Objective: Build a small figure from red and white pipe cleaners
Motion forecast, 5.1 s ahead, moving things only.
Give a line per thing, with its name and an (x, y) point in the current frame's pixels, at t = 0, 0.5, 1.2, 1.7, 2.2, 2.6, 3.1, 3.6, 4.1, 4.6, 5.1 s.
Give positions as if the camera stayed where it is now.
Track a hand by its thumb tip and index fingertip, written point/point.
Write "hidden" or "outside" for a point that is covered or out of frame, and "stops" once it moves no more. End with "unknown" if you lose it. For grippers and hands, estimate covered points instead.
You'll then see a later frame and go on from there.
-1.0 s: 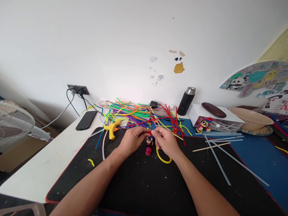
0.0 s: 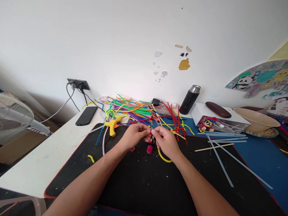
left hand: (154, 131)/(150, 133) (153, 128)/(150, 134) (154, 132)/(152, 127) (152, 131)/(152, 127) (154, 132)/(153, 127) (152, 129)/(151, 127) (152, 129)/(150, 128) (153, 130)/(151, 129) (154, 130)/(152, 130) (154, 128)/(151, 127) (153, 126)/(151, 131)
right hand: (151, 130)/(153, 137) (153, 129)/(154, 136) (153, 128)/(154, 135) (156, 126)/(154, 130) (155, 127)/(154, 132) (155, 127)/(153, 130) (151, 131)/(151, 131) (153, 129)/(152, 131) (155, 128)/(154, 131) stops

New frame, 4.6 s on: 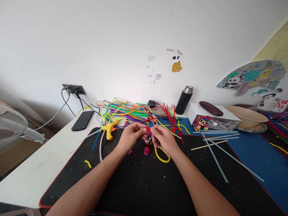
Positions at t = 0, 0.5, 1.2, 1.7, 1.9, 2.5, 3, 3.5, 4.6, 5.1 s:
left hand: (149, 129)/(147, 129) (148, 127)/(147, 132) (148, 130)/(144, 135) (148, 128)/(145, 134) (148, 128)/(149, 129) (150, 131)/(150, 130) (149, 131)/(151, 129) (150, 131)/(152, 130) (149, 133)/(149, 125) (148, 133)/(149, 130)

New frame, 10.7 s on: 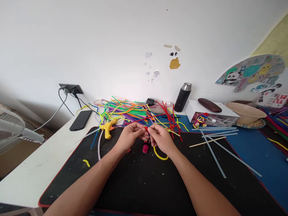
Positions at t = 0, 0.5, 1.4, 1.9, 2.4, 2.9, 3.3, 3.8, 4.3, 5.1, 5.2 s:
small coiled red pipe cleaner piece: (146, 128) (145, 129) (146, 128) (146, 129) (145, 129) (139, 138) (139, 142) stops
long red pipe cleaner: hidden hidden hidden hidden hidden hidden hidden (152, 131) (152, 130) (153, 122) (151, 123)
left hand: (148, 129)/(145, 130) (147, 127)/(143, 131) (148, 128)/(145, 131) (148, 128)/(147, 130) (147, 128)/(144, 133) (140, 135)/(138, 139) (137, 138)/(137, 141) (136, 124)/(135, 127) (139, 125)/(137, 128) (141, 125)/(140, 128) (143, 127)/(144, 125)
right hand: (148, 128)/(149, 134) (146, 131)/(147, 136) (146, 130)/(147, 136) (147, 129)/(149, 135) (145, 131)/(147, 135) (150, 126)/(150, 131) (149, 127)/(150, 132) (171, 113)/(169, 118) (158, 131)/(157, 129) (157, 124)/(158, 127) (156, 125)/(156, 127)

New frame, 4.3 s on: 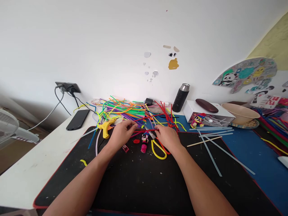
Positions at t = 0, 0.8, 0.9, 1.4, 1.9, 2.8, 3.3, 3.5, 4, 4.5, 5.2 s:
long red pipe cleaner: (151, 130) (152, 122) (150, 122) (130, 118) (134, 116) (147, 126) (148, 130) (147, 131) (143, 138) (141, 137) (139, 127)
left hand: (137, 125)/(136, 128) (139, 125)/(139, 128) (141, 126)/(142, 125) (132, 117)/(135, 118) (128, 115)/(130, 114) (144, 126)/(147, 127) (147, 130)/(146, 138) (145, 128)/(146, 132) (138, 122)/(139, 125) stops
right hand: (157, 131)/(155, 129) (156, 124)/(156, 127) (154, 124)/(154, 127) (151, 128)/(151, 128) (146, 127)/(143, 128) (151, 123)/(148, 125) (151, 122)/(147, 125) (151, 123)/(145, 126) (143, 130)/(142, 133) (141, 131)/(139, 135) (139, 135)/(137, 140)

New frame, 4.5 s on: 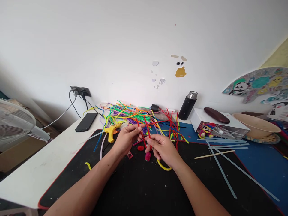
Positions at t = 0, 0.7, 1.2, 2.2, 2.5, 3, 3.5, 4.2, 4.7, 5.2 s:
long red pipe cleaner: (146, 144) (144, 133) (143, 133) (141, 129) (135, 124) (143, 132) stops
left hand: (144, 128)/(145, 128) (145, 129)/(145, 130) (143, 128)/(141, 130) (140, 125)/(140, 125) (131, 120)/(128, 121) (141, 126)/(140, 127) stops
right hand: (147, 138)/(144, 141) (144, 142)/(141, 147) (144, 141)/(142, 145) (151, 133)/(147, 140) (148, 136)/(143, 142) (144, 143)/(146, 132) (144, 145)/(146, 133) (144, 143)/(147, 133) (146, 141)/(147, 135) (147, 141)/(146, 138)

